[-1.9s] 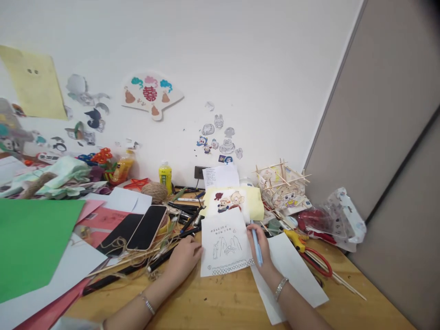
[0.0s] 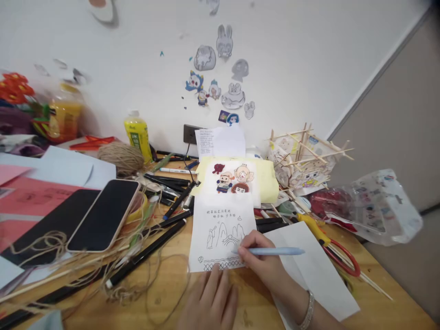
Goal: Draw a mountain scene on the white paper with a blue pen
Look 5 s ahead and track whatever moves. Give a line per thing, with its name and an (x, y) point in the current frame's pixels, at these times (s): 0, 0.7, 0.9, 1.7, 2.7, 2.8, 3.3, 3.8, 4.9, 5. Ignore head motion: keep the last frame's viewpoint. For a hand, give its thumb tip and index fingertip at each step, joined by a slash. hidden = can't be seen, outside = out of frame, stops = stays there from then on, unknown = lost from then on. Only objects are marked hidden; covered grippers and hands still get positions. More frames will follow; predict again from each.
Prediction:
light blue pen: (272, 251) (266, 259) (263, 261) (265, 260) (267, 261) (267, 260) (268, 261) (271, 256) stops
right hand: (234, 249)/(244, 254) (232, 255)/(249, 271) (231, 255)/(251, 271) (235, 255)/(252, 269) (236, 257)/(253, 271) (236, 257)/(254, 270) (240, 256)/(254, 269) stops

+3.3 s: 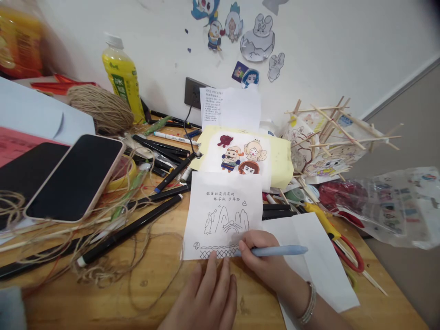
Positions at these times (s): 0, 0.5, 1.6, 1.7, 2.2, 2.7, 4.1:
light blue pen: (273, 251) (277, 247) (276, 247) (276, 247) (279, 247) (277, 247) (277, 241)
right hand: (241, 241)/(256, 257) (245, 240)/(259, 256) (240, 241)/(259, 256) (241, 240)/(258, 256) (242, 240)/(259, 258) (242, 240)/(260, 255) (244, 238)/(262, 250)

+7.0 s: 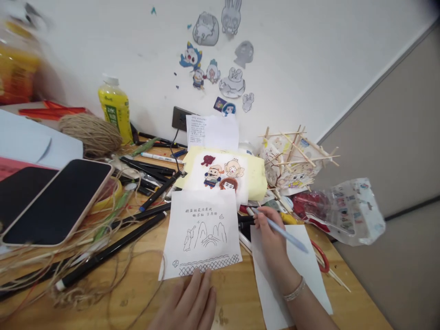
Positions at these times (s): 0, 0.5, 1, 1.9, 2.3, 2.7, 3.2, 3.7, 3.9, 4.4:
light blue pen: (282, 232) (255, 244) (267, 234) (251, 258) stops
white paper with mountain drawing: hidden (207, 229) (220, 226) (222, 232) stops
right hand: (258, 212)/(255, 216) (240, 223)/(238, 218) (256, 212)/(253, 207) (223, 251)/(234, 269) (220, 253)/(233, 271) (220, 253)/(233, 271) (218, 254)/(230, 275) (216, 257)/(230, 277) (216, 256)/(228, 276) (220, 255)/(231, 274)

